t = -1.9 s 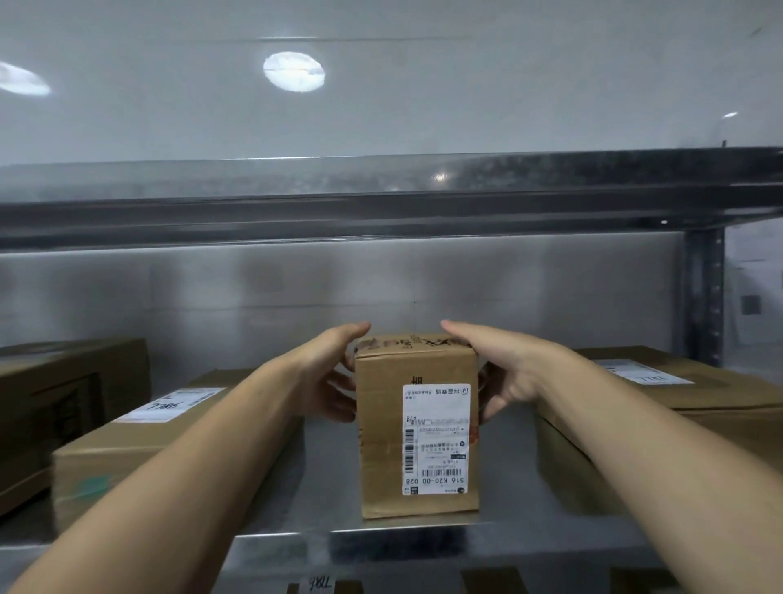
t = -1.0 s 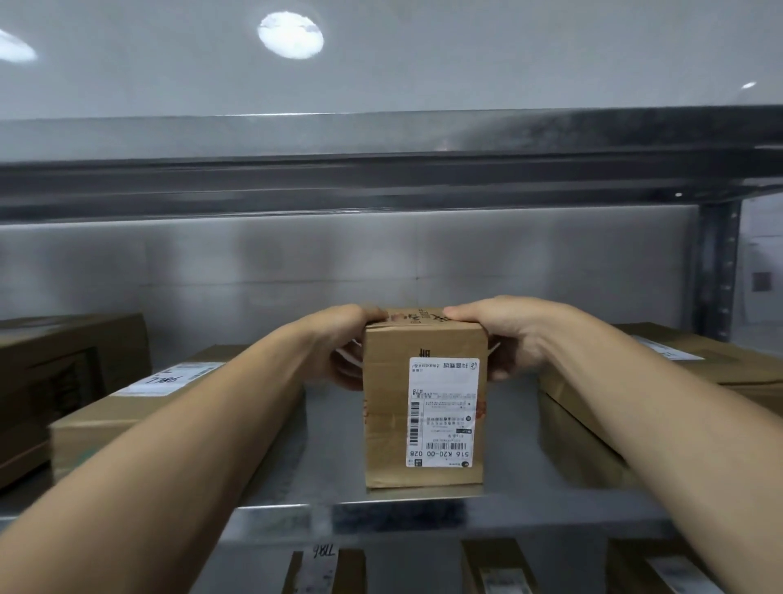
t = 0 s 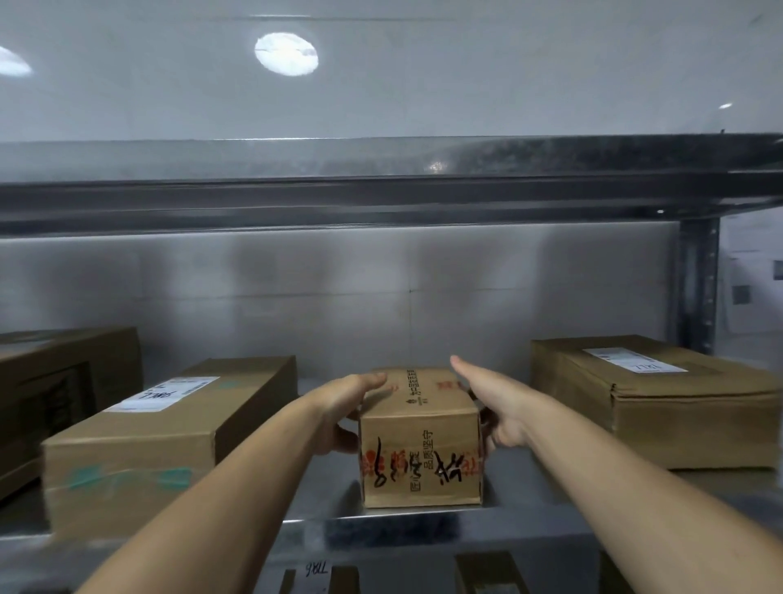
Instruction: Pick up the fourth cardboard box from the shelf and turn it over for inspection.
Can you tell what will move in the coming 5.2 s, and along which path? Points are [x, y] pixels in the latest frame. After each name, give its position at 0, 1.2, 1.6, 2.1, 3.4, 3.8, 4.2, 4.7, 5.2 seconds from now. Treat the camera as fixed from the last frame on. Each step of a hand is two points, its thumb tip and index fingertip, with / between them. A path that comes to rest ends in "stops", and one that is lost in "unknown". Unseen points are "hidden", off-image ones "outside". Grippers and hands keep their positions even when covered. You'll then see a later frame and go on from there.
small cardboard box with red flower print: [421, 438] [419, 412] [412, 416] [417, 433] [404, 385] [405, 419] [404, 419] [403, 420] [404, 374]
left hand: [389, 377]/[384, 407] [363, 375]/[371, 421] [369, 349]/[383, 382] [391, 353]/[383, 393] [375, 326]/[370, 337] [378, 319]/[384, 357] [381, 338]/[378, 363] [381, 342]/[377, 361] [370, 318]/[374, 347]
right hand: [440, 354]/[449, 393] [455, 387]/[452, 385] [447, 383]/[440, 387] [415, 356]/[419, 398] [439, 305]/[430, 342] [418, 318]/[421, 360] [412, 343]/[426, 364] [415, 344]/[426, 363] [418, 325]/[415, 340]

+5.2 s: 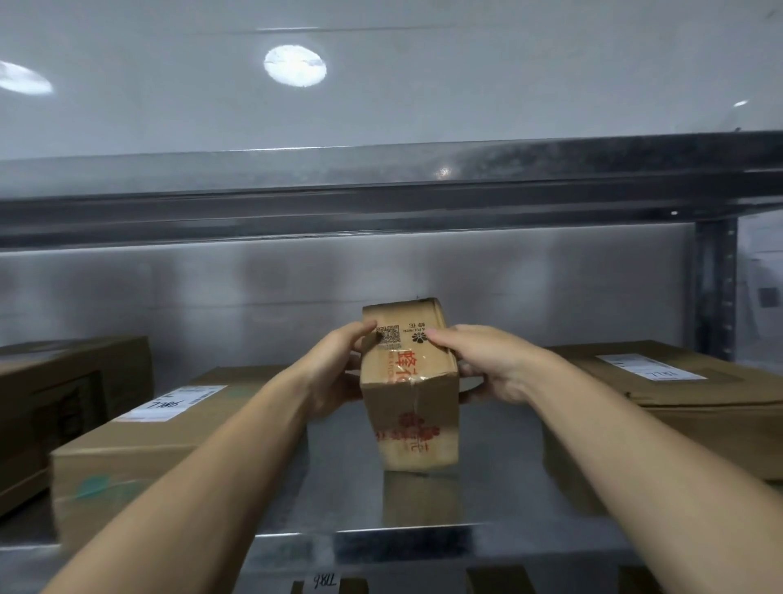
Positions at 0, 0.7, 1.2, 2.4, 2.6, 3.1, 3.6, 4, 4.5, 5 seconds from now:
small cardboard box with red flower print: [410, 382] [414, 432] [414, 442] [422, 411] [418, 394] [413, 388] [424, 424] [419, 440] [419, 441] [410, 436]
left hand: [375, 326]/[379, 355] [380, 356]/[383, 392] [402, 381]/[402, 407] [367, 368]/[364, 409] [365, 379]/[386, 418] [364, 367]/[380, 386] [373, 384]/[377, 416] [370, 401]/[373, 433] [367, 405]/[375, 434] [357, 378]/[351, 394]
right hand: [424, 333]/[421, 347] [428, 358]/[427, 381] [414, 380]/[422, 405] [448, 375]/[442, 387] [459, 375]/[444, 384] [467, 376]/[453, 361] [453, 380]/[444, 397] [446, 399]/[439, 412] [445, 399]/[441, 413] [467, 374]/[464, 391]

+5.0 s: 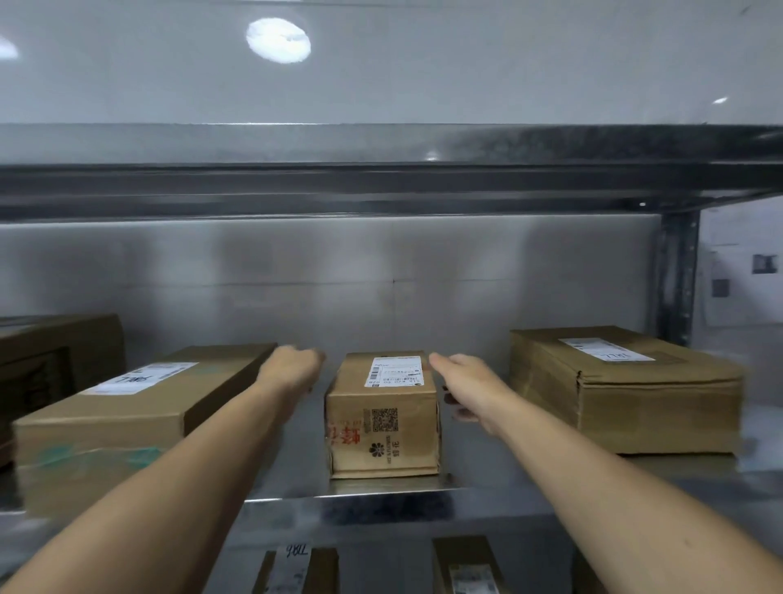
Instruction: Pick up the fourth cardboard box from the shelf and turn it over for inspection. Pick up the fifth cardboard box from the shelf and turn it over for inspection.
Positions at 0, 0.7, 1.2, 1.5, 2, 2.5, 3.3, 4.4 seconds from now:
wide worn cardboard box with 7786 label: [624, 391] [624, 391] [624, 391] [624, 391] [624, 391] [624, 392] [604, 392] [600, 347]
left hand: [325, 355]/[321, 371] [468, 339]/[464, 358] [531, 352]/[534, 374] [563, 334]/[572, 353] [575, 328]/[569, 334] [569, 356]/[571, 374] [549, 355]/[561, 384] [554, 336]/[560, 335]
right hand: [432, 353]/[429, 369] [511, 348]/[515, 371] [603, 372]/[607, 392] [623, 340]/[624, 359] [693, 313]/[680, 328] [707, 355]/[696, 372] [681, 352]/[672, 381] [690, 340]/[664, 333]

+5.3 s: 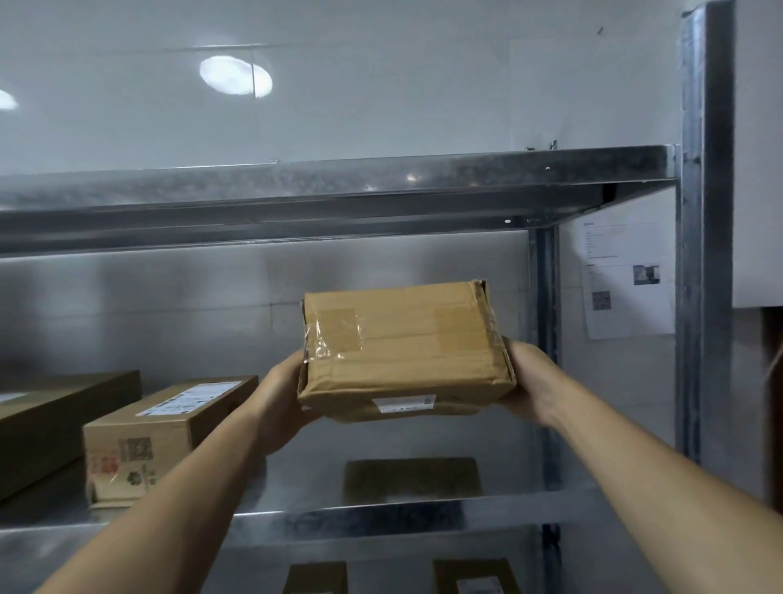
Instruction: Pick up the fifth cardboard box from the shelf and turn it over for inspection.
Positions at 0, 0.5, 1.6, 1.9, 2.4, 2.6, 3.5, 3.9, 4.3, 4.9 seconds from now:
wide worn cardboard box with 7786 label: [405, 350] [405, 358] [387, 374] [386, 367] [395, 374] [394, 369] [400, 390] [397, 385] [387, 345] [388, 362]
left hand: [323, 351]/[351, 355] [320, 372]/[342, 375] [314, 357]/[334, 367] [305, 384]/[335, 365] [305, 347]/[323, 333] [307, 340]/[330, 343] [342, 327]/[362, 328] [341, 331]/[359, 326] [327, 310]/[355, 310] [334, 320]/[361, 331]
right hand: [475, 341]/[458, 352] [480, 344]/[454, 353] [447, 352]/[436, 356] [450, 366]/[442, 367] [469, 367]/[471, 336] [475, 374]/[460, 344] [427, 353]/[418, 392] [419, 354]/[420, 391] [415, 335]/[413, 362] [425, 324]/[422, 334]

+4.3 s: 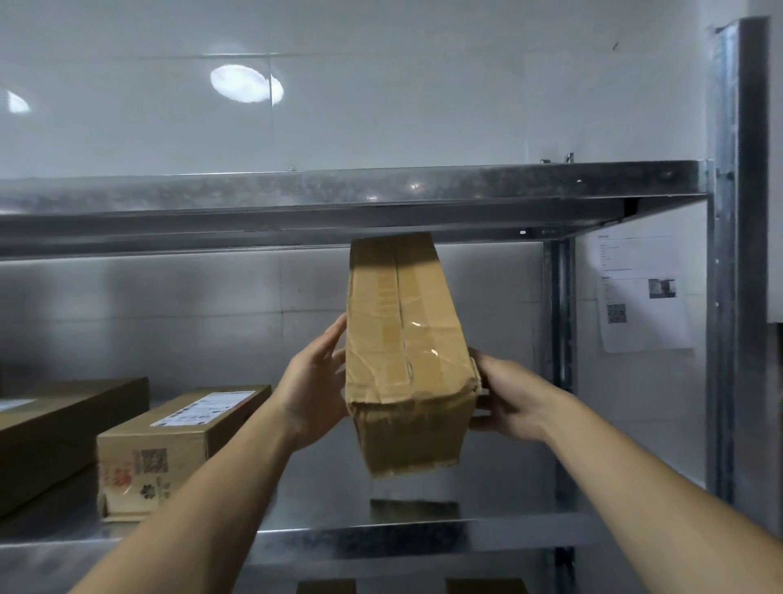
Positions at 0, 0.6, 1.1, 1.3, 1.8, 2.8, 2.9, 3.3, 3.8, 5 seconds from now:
wide worn cardboard box with 7786 label: [409, 356] [409, 374] [403, 382] [408, 371] [400, 368] [417, 399] [417, 398] [417, 416] [430, 442] [418, 372]
left hand: [352, 320]/[378, 321] [360, 331]/[384, 343] [370, 345]/[382, 353] [361, 354]/[378, 354] [352, 325]/[374, 334] [352, 336]/[354, 341] [334, 349]/[335, 356] [348, 369]/[364, 391] [376, 381]/[369, 406] [362, 330]/[365, 351]
right hand: [442, 348]/[439, 375] [451, 336]/[445, 346] [443, 352]/[436, 348] [444, 348]/[439, 361] [462, 331]/[440, 343] [486, 348]/[480, 365] [496, 366]/[492, 379] [499, 399]/[482, 395] [472, 374]/[473, 410] [470, 315]/[467, 349]

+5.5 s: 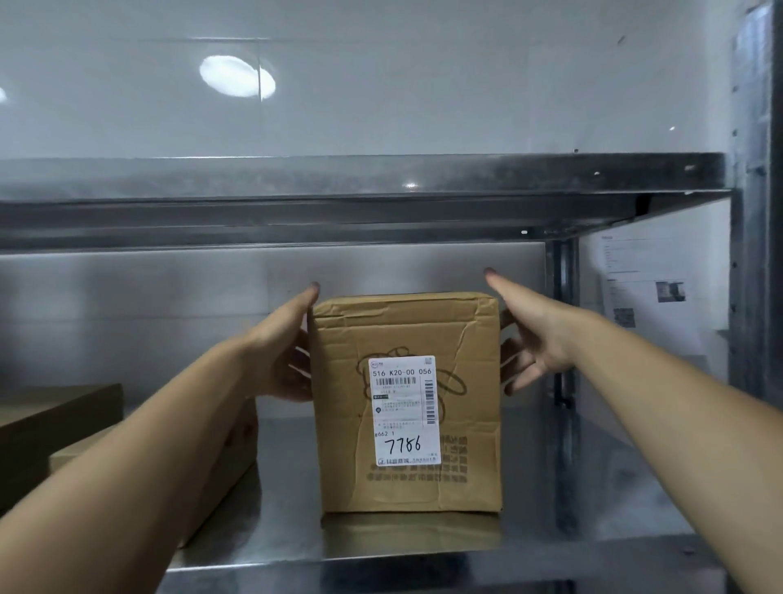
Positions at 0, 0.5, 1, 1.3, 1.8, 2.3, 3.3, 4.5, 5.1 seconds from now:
wide worn cardboard box with 7786 label: [407, 403] [408, 412] [409, 388] [415, 336] [429, 432] [429, 461] [427, 462] [414, 436] [430, 451]
left hand: [321, 290]/[333, 358] [342, 320]/[346, 340] [343, 294]/[331, 324] [331, 285]/[334, 324] [334, 351]/[364, 406] [369, 402]/[365, 430] [366, 422]/[363, 437] [349, 336]/[373, 365] [389, 349]/[392, 368]
right hand: [481, 272]/[476, 336] [453, 316]/[465, 349] [458, 286]/[476, 328] [495, 265]/[485, 314] [496, 333]/[483, 379] [468, 402]/[478, 437] [472, 424]/[484, 438] [456, 380]/[448, 410] [442, 353]/[450, 374]

